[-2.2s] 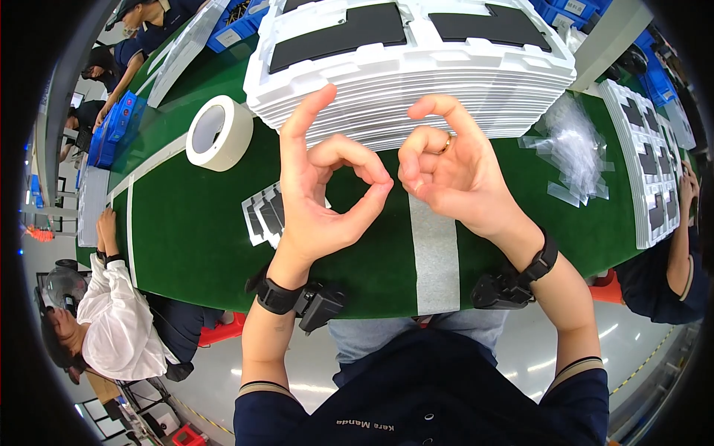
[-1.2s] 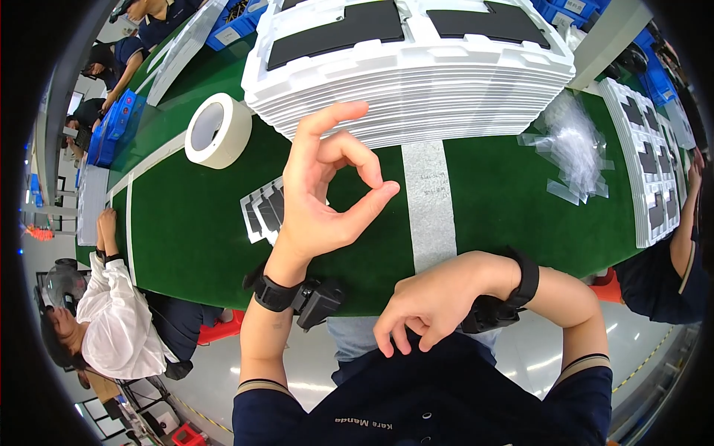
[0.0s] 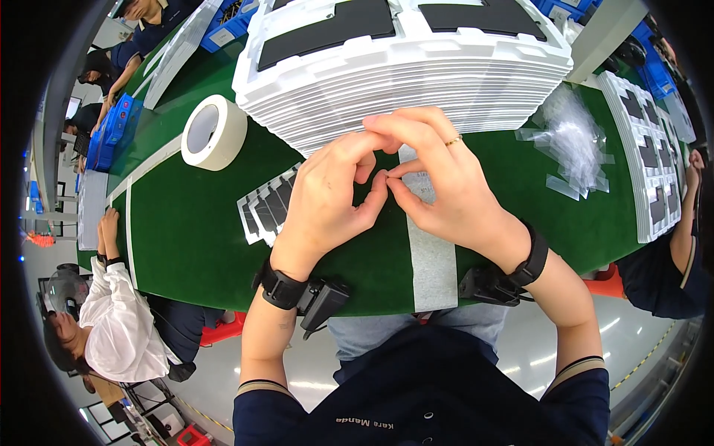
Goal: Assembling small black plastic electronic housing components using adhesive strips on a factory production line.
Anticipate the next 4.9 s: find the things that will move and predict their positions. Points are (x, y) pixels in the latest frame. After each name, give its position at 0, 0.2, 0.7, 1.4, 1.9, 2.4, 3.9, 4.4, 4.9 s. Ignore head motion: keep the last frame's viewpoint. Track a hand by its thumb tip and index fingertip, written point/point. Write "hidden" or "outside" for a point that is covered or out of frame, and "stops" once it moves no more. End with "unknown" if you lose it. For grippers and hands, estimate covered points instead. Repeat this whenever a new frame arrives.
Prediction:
clear film sheet with black adhesive strips: (272, 206) (272, 206) (272, 206) (272, 206) (272, 206) (272, 206) (272, 206) (272, 206) (286, 197)
left hand: (380, 174)/(385, 136) (385, 175)/(389, 134) (389, 188)/(399, 156) (386, 176)/(382, 132) (388, 180)/(386, 136) (389, 191)/(399, 171) (374, 172)/(365, 136) (370, 161)/(358, 132) (296, 214)/(280, 179)
right hand: (402, 174)/(365, 125) (399, 175)/(366, 122) (404, 186)/(359, 131) (400, 178)/(366, 119) (401, 182)/(363, 122) (396, 191)/(362, 146) (405, 176)/(385, 106) (409, 169)/(377, 121) (395, 170)/(375, 146)

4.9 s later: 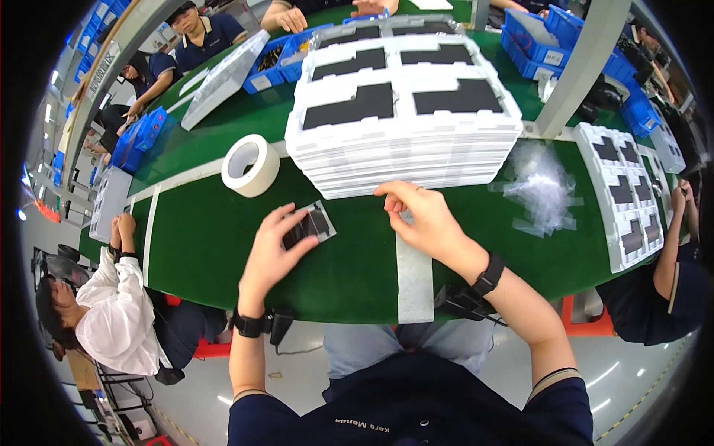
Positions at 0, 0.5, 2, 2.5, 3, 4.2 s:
clear film sheet with black adhesive strips: (307, 225) (309, 226) (306, 228) (308, 223) (288, 201) (414, 315)
left hand: (311, 241)/(302, 211) (318, 244)/(311, 223) (319, 230)/(317, 227) (302, 213)/(298, 213) (280, 208)/(275, 188) (409, 321)/(411, 306)
right hand: (393, 213)/(379, 193) (482, 192)/(484, 174) (438, 283)/(437, 274) (442, 283)/(439, 275) unknown

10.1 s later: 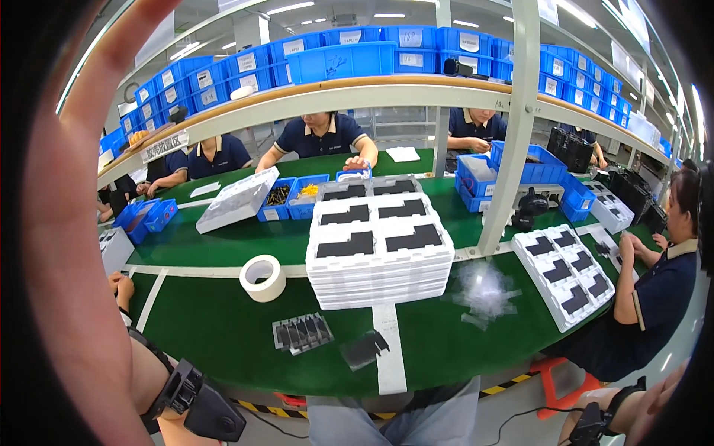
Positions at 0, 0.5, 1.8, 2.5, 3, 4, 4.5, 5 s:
clear film sheet with black adhesive strips: (365, 350) (365, 350) (365, 350) (365, 350) (365, 350) (365, 350) (365, 350) (378, 344)

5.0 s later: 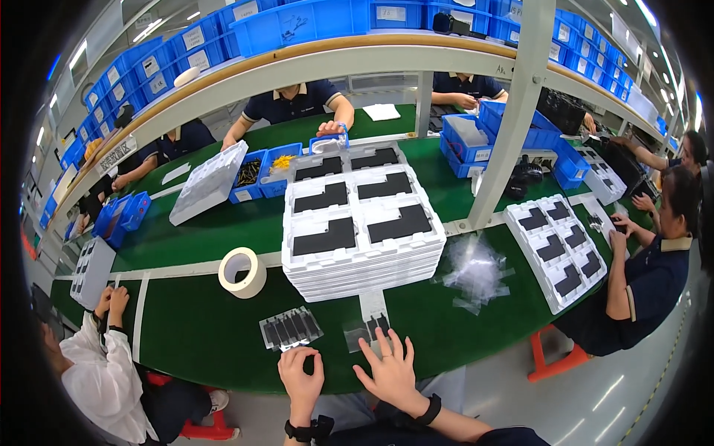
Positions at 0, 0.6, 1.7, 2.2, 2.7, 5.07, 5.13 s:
clear film sheet with black adhesive strips: (367, 332) (370, 335) (365, 342) (363, 342) (364, 341) (363, 347) (361, 348)
right hand: (356, 368)/(360, 343) (361, 365)/(364, 346) stops

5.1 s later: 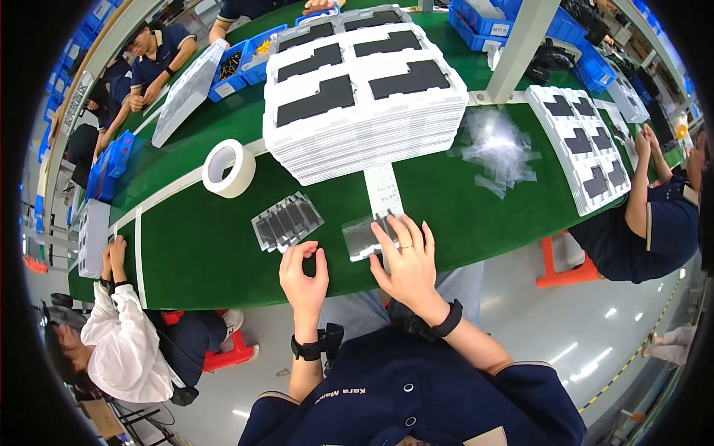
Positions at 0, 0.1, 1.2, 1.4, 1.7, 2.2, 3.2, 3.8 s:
clear film sheet with black adhesive strips: (370, 236) (368, 238) (372, 238) (371, 237) (371, 238) (376, 235) (382, 227) (381, 222)
left hand: (318, 251)/(314, 246) (318, 252)/(313, 246) (318, 252)/(314, 245) (318, 252)/(314, 245) (318, 250)/(315, 245) (320, 251)/(316, 245) (335, 240)/(331, 236) unknown
right hand: (375, 255)/(376, 229) (375, 255)/(374, 231) (375, 253)/(375, 224) (375, 253)/(375, 224) (375, 254)/(374, 225) (374, 256)/(379, 218) (397, 244)/(399, 214) (390, 240)/(396, 208)

